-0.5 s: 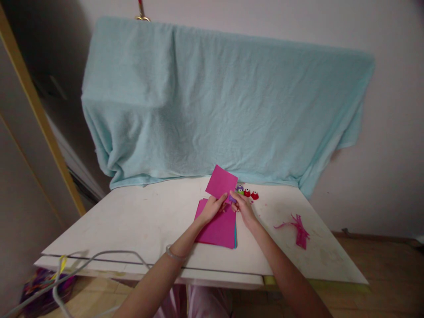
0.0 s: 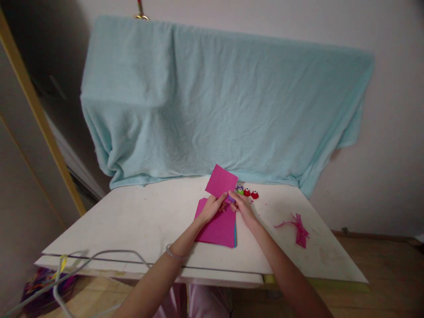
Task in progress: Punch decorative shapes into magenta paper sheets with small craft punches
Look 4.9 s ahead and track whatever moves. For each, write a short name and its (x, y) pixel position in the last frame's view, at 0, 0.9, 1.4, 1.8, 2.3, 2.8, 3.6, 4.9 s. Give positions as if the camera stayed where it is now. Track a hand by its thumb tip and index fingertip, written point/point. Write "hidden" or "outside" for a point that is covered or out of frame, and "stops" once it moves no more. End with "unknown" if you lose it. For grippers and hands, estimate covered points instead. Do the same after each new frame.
purple craft punch: (231, 199) (230, 199) (230, 199) (230, 200) (230, 202) (228, 201) hidden (244, 194)

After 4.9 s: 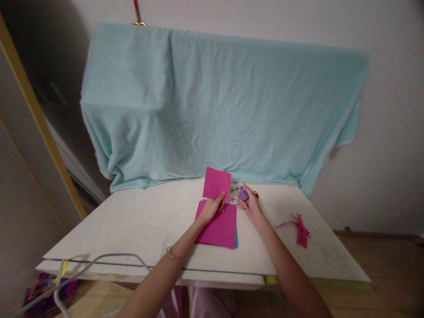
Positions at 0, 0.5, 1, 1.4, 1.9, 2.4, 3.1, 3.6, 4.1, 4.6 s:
purple craft punch: (244, 194) (252, 191) (252, 191) (245, 193) (242, 198) (241, 199) (241, 200) (241, 200) (241, 200) hidden
right hand: (246, 186)/(243, 198) (253, 185)/(251, 195) (246, 188)/(248, 189) (240, 194)/(245, 197) (238, 201)/(239, 197) (239, 202)/(239, 198) (240, 203)/(239, 198) (239, 203)/(239, 199) (238, 201)/(240, 197) (241, 195)/(238, 192)

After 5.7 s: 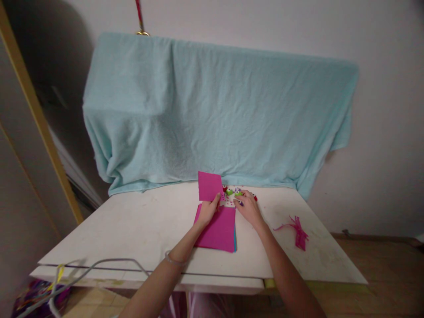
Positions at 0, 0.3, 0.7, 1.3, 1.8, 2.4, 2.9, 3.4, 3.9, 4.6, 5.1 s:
green craft punch: (240, 194) (241, 188) (249, 188) (247, 190) (239, 191) (238, 192) (234, 195) (232, 197) stops
right hand: (236, 200)/(234, 198) (243, 191)/(241, 189) (252, 187)/(253, 187) (249, 187)/(248, 187) (243, 193)/(241, 187) (239, 194)/(238, 193) (234, 200)/(234, 193) (233, 201)/(232, 195) stops

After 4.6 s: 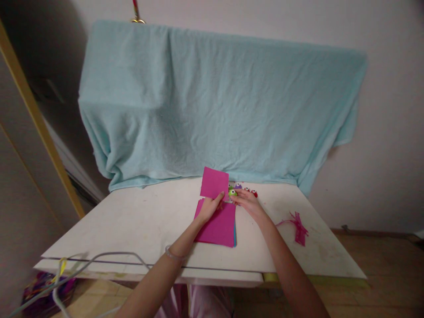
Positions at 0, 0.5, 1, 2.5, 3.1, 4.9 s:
left hand: (223, 193)/(219, 207) (224, 194)/(221, 207) (226, 197)/(224, 210) (225, 195)/(226, 201) (226, 196)/(226, 200) unknown
right hand: (232, 198)/(231, 191) (231, 199)/(230, 192) (232, 198)/(230, 194) (229, 197)/(227, 198) stops

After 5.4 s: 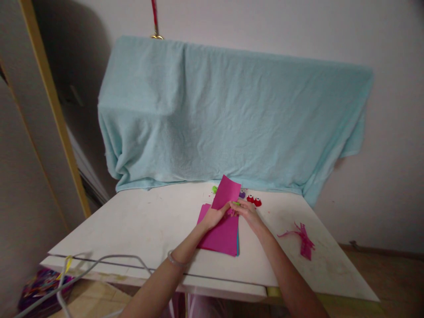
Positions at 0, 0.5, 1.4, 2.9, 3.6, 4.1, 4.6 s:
right hand: (232, 203)/(230, 206) (232, 202)/(230, 204) (234, 200)/(232, 203) (240, 195)/(238, 201) (238, 197)/(238, 203) stops

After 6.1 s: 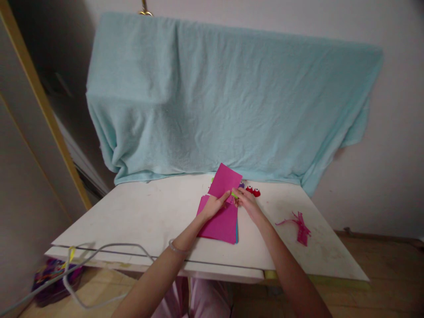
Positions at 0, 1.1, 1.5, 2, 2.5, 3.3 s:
left hand: (230, 192)/(229, 199) (229, 192)/(228, 195) (227, 191)/(229, 190) (228, 192)/(229, 195) (228, 191)/(229, 190) (229, 192)/(230, 190)

